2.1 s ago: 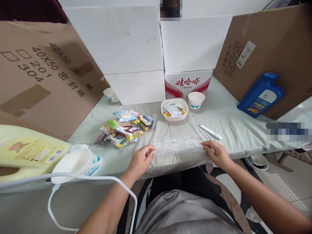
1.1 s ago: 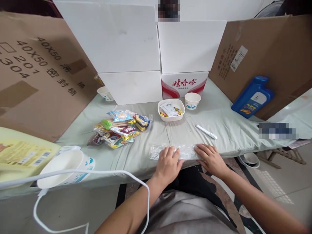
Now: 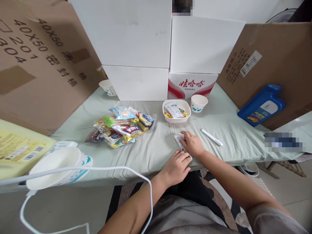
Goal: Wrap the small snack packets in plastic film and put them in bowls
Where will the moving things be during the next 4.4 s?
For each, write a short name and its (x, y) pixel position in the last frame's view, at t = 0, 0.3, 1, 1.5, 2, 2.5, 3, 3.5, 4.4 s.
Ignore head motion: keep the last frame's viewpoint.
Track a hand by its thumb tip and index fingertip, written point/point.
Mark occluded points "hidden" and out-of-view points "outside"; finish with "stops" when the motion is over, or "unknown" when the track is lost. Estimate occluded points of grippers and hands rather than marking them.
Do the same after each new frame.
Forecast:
clear plastic film sheet: (182, 146) (183, 146) (188, 152) (183, 145) (182, 144) (202, 95) hidden hidden hidden
clear plastic film sheet: (148, 120) (148, 120) (148, 120) (148, 120) (148, 120) (148, 120) (148, 120) (144, 121) (183, 137)
dark blue snack packet: (147, 120) (147, 120) (147, 120) (147, 120) (147, 120) (147, 120) (147, 120) (144, 121) (185, 139)
left hand: (190, 167)/(193, 160) (183, 147)/(183, 147) (186, 154)/(189, 148) (178, 146)/(184, 137) (181, 146)/(182, 140) (178, 147)/(181, 142) (179, 148)/(181, 143) (178, 147)/(181, 138) (178, 146)/(185, 139)
right hand: (181, 139)/(181, 133) (182, 138)/(182, 132) (195, 167)/(189, 164) (185, 137)/(183, 137) (187, 141)/(183, 138) (203, 100)/(201, 98) (191, 92)/(193, 92) (145, 126)/(147, 118) (210, 138)/(208, 134)

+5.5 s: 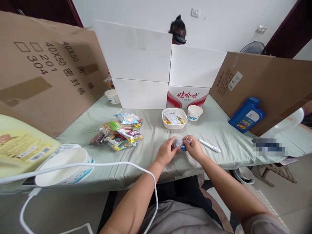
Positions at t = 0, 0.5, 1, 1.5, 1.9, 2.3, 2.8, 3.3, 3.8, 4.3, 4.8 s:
clear plastic film sheet: (179, 144) (185, 143) (173, 145) (173, 147) (178, 148) (176, 146) (174, 145) (177, 155) (174, 160) (174, 155) (175, 150)
dark blue snack packet: (180, 145) (184, 146) (178, 148) (177, 149) (181, 147) (181, 110) (179, 114) stops
left hand: (177, 145)/(176, 139) (179, 148)/(178, 142) (154, 142)/(152, 142) (170, 165)/(169, 164) (171, 152)/(171, 144) (171, 155)/(170, 146) (171, 155)/(170, 147) (169, 155)/(170, 152) (171, 151)/(173, 144) (165, 148)/(161, 140) (159, 183)/(160, 175)
right hand: (184, 140)/(183, 139) (197, 144)/(194, 142) (188, 150)/(186, 142) (177, 153)/(173, 142) (182, 150)/(178, 141) (179, 110)/(182, 108) (176, 148)/(173, 142) (188, 173)/(184, 156) (179, 155)/(175, 151) (185, 145)/(185, 141) (195, 158)/(196, 158)

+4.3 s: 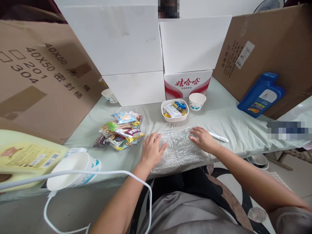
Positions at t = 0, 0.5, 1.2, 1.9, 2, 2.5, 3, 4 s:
clear plastic film sheet: (177, 150) (178, 145) (179, 139) (172, 140) (172, 140) (175, 140) (180, 139) (180, 143)
left hand: (167, 144)/(162, 136) (163, 180)/(163, 171) (157, 135)/(158, 136) (161, 134)/(157, 132) (163, 134)/(159, 133) (170, 140)/(172, 135) (179, 152)/(178, 139) (158, 143)/(159, 142)
right hand: (188, 139)/(188, 134) (200, 152)/(200, 152) (199, 132)/(199, 128) (184, 147)/(181, 137) (184, 147)/(181, 137) (184, 147)/(181, 137) (193, 152)/(189, 144) (202, 136)/(200, 136)

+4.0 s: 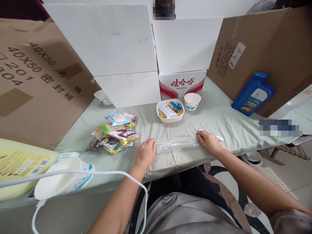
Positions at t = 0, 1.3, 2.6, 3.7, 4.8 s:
clear plastic film sheet: (176, 144) (183, 142) (182, 144) (183, 143) hidden
left hand: (154, 144)/(155, 143) (187, 170)/(192, 157) (178, 145)/(181, 139) (179, 145)/(182, 140) (176, 146)/(178, 141)
right hand: (198, 136)/(196, 135) (197, 145)/(193, 140) (189, 161)/(184, 154) (184, 139)/(183, 137) (184, 95)/(186, 93)

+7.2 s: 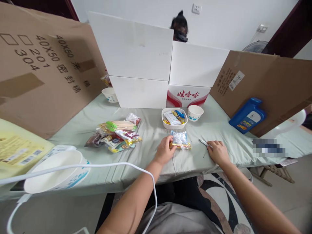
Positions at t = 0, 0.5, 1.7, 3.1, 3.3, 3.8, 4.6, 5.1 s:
clear plastic film sheet: (180, 140) (180, 140) (183, 144) (188, 142) (190, 139) (185, 143) (189, 141) (189, 146)
light blue snack packet: (179, 138) (179, 138) (182, 142) (192, 126) (203, 118) (168, 116) stops
yellow snack stick packet: (182, 146) (181, 146) (185, 152) (187, 149) (187, 149) (187, 149) (209, 127) (178, 118)
left hand: (174, 146)/(173, 137) (173, 147)/(173, 139) (177, 148)/(178, 150) (174, 151)/(177, 152) (174, 152)/(178, 151) (176, 151)/(179, 151) (171, 149)/(175, 143) (174, 148)/(175, 148)
right hand: (207, 145)/(204, 143) (192, 135)/(191, 135) (195, 141)/(192, 142) (194, 123)/(195, 124) (202, 114)/(203, 117) (170, 118)/(171, 115) (205, 126)/(206, 124) (181, 121)/(178, 116)

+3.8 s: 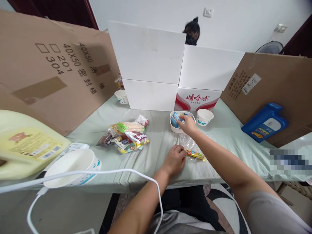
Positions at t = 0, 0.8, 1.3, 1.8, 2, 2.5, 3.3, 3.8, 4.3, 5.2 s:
clear plastic film sheet: (193, 149) (197, 146) (198, 152) (185, 151) (188, 151) (187, 170) (184, 159) (187, 159) (184, 161) (180, 159)
yellow snack stick packet: (195, 155) (220, 133) (186, 122) (188, 124) stops
left hand: (183, 156)/(187, 156) (178, 154)/(183, 147) (182, 153)/(183, 153) (160, 147)/(158, 145) (178, 160)/(180, 157) (181, 155)/(180, 147) (165, 183)/(167, 186) (165, 154)/(164, 154) (165, 150)/(164, 154) (184, 164)/(186, 157)
right hand: (178, 121)/(179, 119) (215, 131)/(216, 129) (190, 125)/(186, 120) (195, 177)/(192, 166) (196, 178)/(190, 169) (192, 157)/(189, 150) (212, 187)/(206, 180) (207, 157)/(207, 156) (204, 155)/(203, 154) (200, 149)/(201, 150)

